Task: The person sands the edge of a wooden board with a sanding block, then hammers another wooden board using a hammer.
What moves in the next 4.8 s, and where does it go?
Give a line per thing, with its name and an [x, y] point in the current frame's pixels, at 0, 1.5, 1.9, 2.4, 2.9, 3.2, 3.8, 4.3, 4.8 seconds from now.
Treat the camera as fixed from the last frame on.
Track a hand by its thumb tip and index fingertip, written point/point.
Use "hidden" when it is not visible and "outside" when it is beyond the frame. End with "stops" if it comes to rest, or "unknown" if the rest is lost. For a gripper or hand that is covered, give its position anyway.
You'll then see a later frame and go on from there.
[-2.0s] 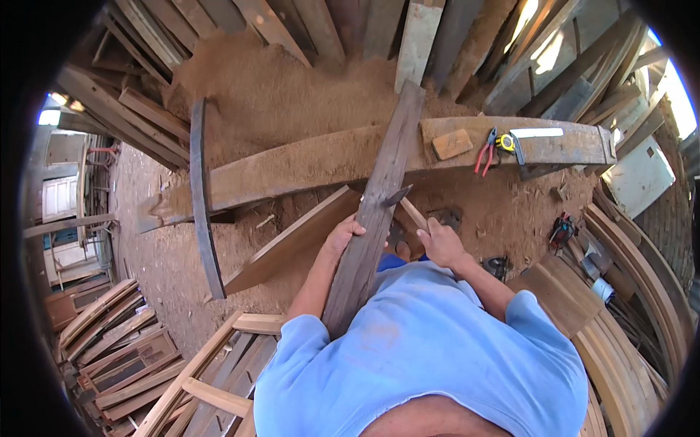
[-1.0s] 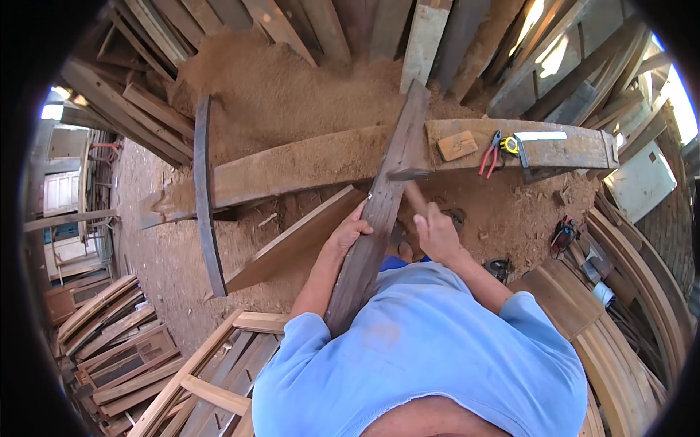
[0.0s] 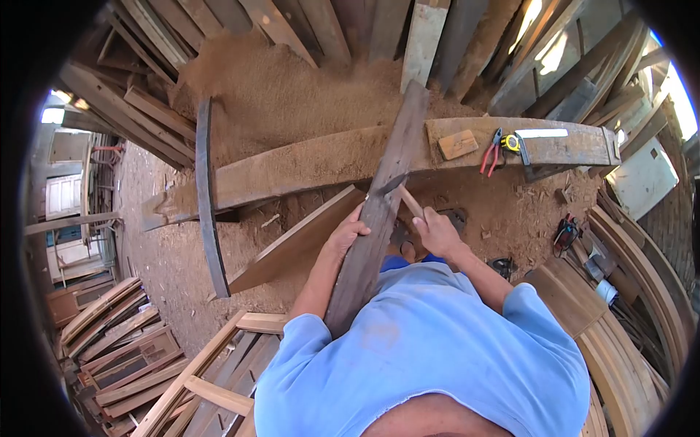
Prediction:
hammer with wooden handle: [411, 203] [418, 199] [419, 197] [426, 177] [431, 176] [437, 168] [417, 178] [491, 150] [491, 151]
weathered gray-brown plank: [381, 209] [378, 213] [377, 213] [376, 214] [377, 212] [376, 212] [376, 212] [383, 197] [417, 186]
left hand: [367, 237]/[376, 203] [358, 244]/[371, 218] [359, 243]/[375, 214] [361, 247]/[372, 216] [359, 248]/[369, 217] [358, 247]/[366, 216] [359, 251]/[370, 220] [373, 249]/[372, 206] [410, 237]/[402, 200]
right hand: [418, 222]/[427, 222] [423, 215]/[432, 217] [426, 214]/[430, 206] [433, 195]/[433, 174] [430, 196]/[438, 173] [436, 187]/[432, 171] [424, 194]/[422, 183] [491, 176]/[499, 155] [487, 174]/[497, 159]

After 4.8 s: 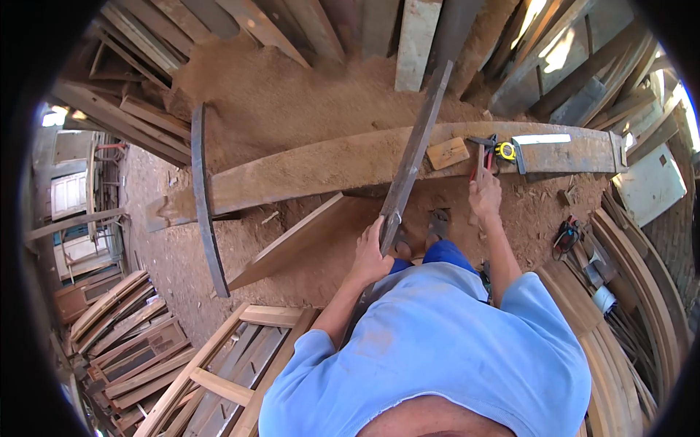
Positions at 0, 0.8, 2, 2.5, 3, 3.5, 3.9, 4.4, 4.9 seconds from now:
hammer with wooden handle: [481, 163] [482, 179] stops
weathered gray-brown plank: [396, 204] [484, 186] [524, 202] [532, 207] [544, 201] [561, 188] [570, 172] stops
left hand: [387, 256]/[380, 218] [425, 207]/[427, 202] [491, 222]/[488, 211] [466, 213]/[458, 208] [460, 209]/[452, 206] [420, 228]/[416, 229] [402, 236]/[400, 237] [357, 262]/[360, 261] [305, 264]/[308, 261]
right hand: [476, 186]/[488, 170] [508, 169]/[487, 167] [509, 213]/[500, 213] [523, 211]/[516, 223] [530, 218]/[527, 224] [552, 209]/[550, 216] [546, 208]/[556, 208] [464, 213]/[464, 214] [430, 277]/[434, 281]

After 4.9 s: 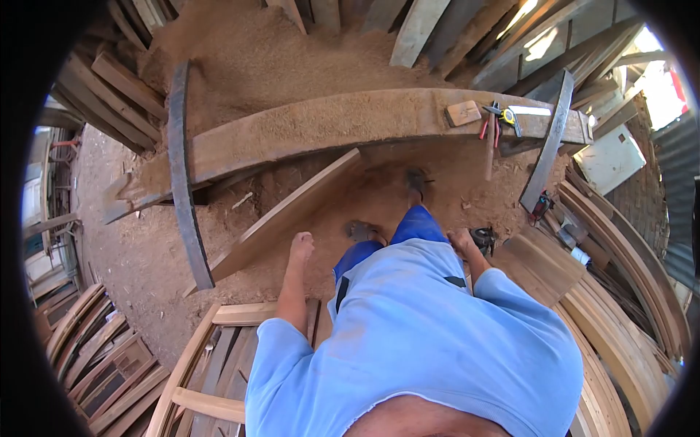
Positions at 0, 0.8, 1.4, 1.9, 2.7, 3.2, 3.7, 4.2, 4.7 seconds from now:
wide light-brown wooden board: [284, 221] [284, 221] [279, 223] [286, 228] [307, 233] [301, 227] [315, 231] [333, 211] [328, 182]
left hand: [309, 234]/[310, 232] [294, 243]/[298, 247] [217, 266]/[203, 272] [192, 253]/[195, 257] [190, 254]/[188, 256] [251, 241]/[247, 240] [253, 246]/[260, 248] [280, 212]/[281, 216] [280, 177]/[279, 178]
right hand: [447, 234]/[449, 238] [416, 204]/[421, 206] [295, 198]/[287, 178] [264, 226]/[264, 208] [279, 237]/[279, 237] [313, 204]/[314, 203] [329, 204]/[328, 203] [373, 186]/[374, 187] [358, 168]/[357, 158]

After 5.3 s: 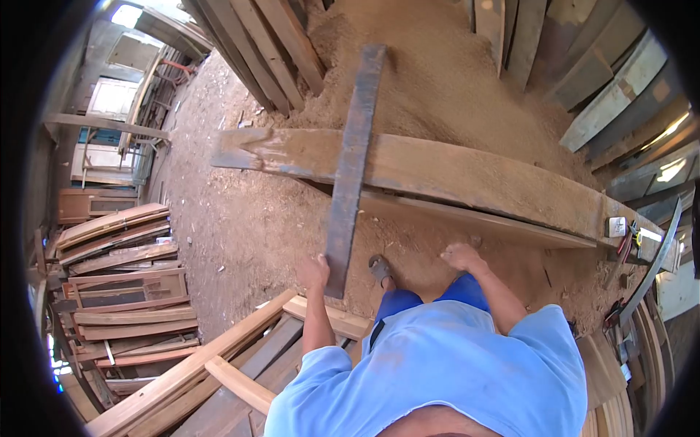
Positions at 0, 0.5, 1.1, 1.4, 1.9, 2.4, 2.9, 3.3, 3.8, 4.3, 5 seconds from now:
dark plank with a pale patch: [351, 169] [366, 163] [370, 154] [337, 171] [330, 195] [335, 238] [339, 226] [424, 228] [513, 217] [527, 219] [532, 235]
left hand: [321, 256]/[309, 258] [333, 255]/[336, 265] [331, 248]/[341, 259] [323, 256]/[326, 267] [305, 287]/[310, 296] [289, 228]/[306, 234] [328, 228]/[341, 231] [429, 250]/[438, 254] [541, 236]/[540, 245] [561, 230]/[555, 236] [570, 236]/[564, 244]
right hand: [443, 257]/[448, 257] [344, 252]/[356, 266] [337, 253]/[354, 262] [334, 240]/[334, 250] [332, 192]/[320, 199] [325, 251]/[323, 254] [324, 277]/[328, 288] [488, 310]/[483, 312] [570, 311]/[566, 311] [607, 297]/[615, 300] [615, 268]/[613, 271]

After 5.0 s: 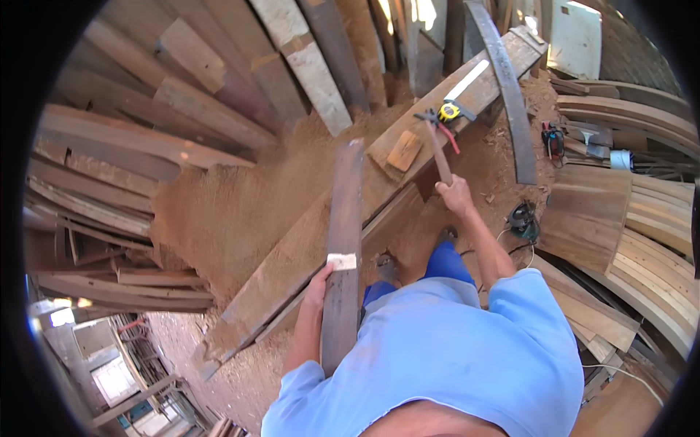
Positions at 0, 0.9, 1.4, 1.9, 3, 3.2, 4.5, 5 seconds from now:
hammer with wooden handle: [439, 153] [363, 274] [357, 281] [365, 273] [353, 278] [346, 293] [363, 283] [342, 292]
dark plank with a pale patch: [342, 263] [336, 279] [330, 283] [333, 282] [333, 278] [335, 278] [331, 279] [330, 280]
left hand: [330, 261]/[345, 261] [329, 274]/[338, 270] [323, 278]/[333, 276] [323, 277]/[334, 273] [321, 271]/[333, 271] [317, 266]/[335, 270] [305, 265]/[335, 272] [298, 264]/[331, 270]
right hand: [439, 184]/[445, 184] [378, 305]/[368, 278] [373, 309]/[366, 285] [365, 308]/[362, 283] [359, 307]/[356, 284] [359, 310]/[356, 291] [347, 311]/[359, 304] [360, 306]/[369, 302]

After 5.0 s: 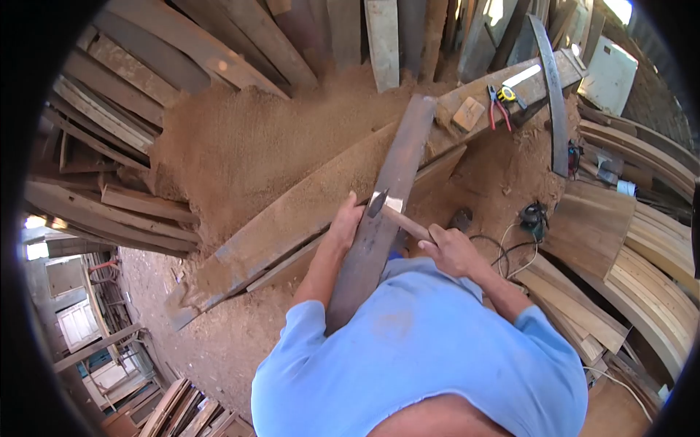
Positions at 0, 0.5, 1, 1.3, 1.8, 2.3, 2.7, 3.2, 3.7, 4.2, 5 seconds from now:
hammer with wooden handle: [405, 223] [408, 210] [415, 231] [410, 247] [419, 248] [413, 239] [417, 243] [451, 145] [458, 154] stops
dark plank with a pale patch: [384, 212] [382, 214] [378, 218] [381, 217] [381, 217] [381, 218] [381, 215] [374, 199] [396, 170] [512, 178] [573, 141]
left hand: [354, 186]/[385, 202] [355, 200]/[380, 211] [369, 211]/[382, 207] [369, 211]/[383, 209] [368, 212]/[383, 209] [366, 215]/[382, 214] [367, 215]/[381, 212] [353, 243]/[358, 223] [366, 238]/[369, 215] [436, 223]/[450, 204] [592, 136]/[580, 119]
right hand: [427, 238]/[437, 236] [423, 237]/[435, 235] [437, 255]/[431, 229] [433, 265]/[442, 256] [425, 262]/[435, 254] [425, 266]/[439, 257] [422, 256]/[437, 250] [450, 168]/[456, 158] [467, 157]/[448, 150] [565, 175]/[550, 156] [570, 155]/[571, 151]

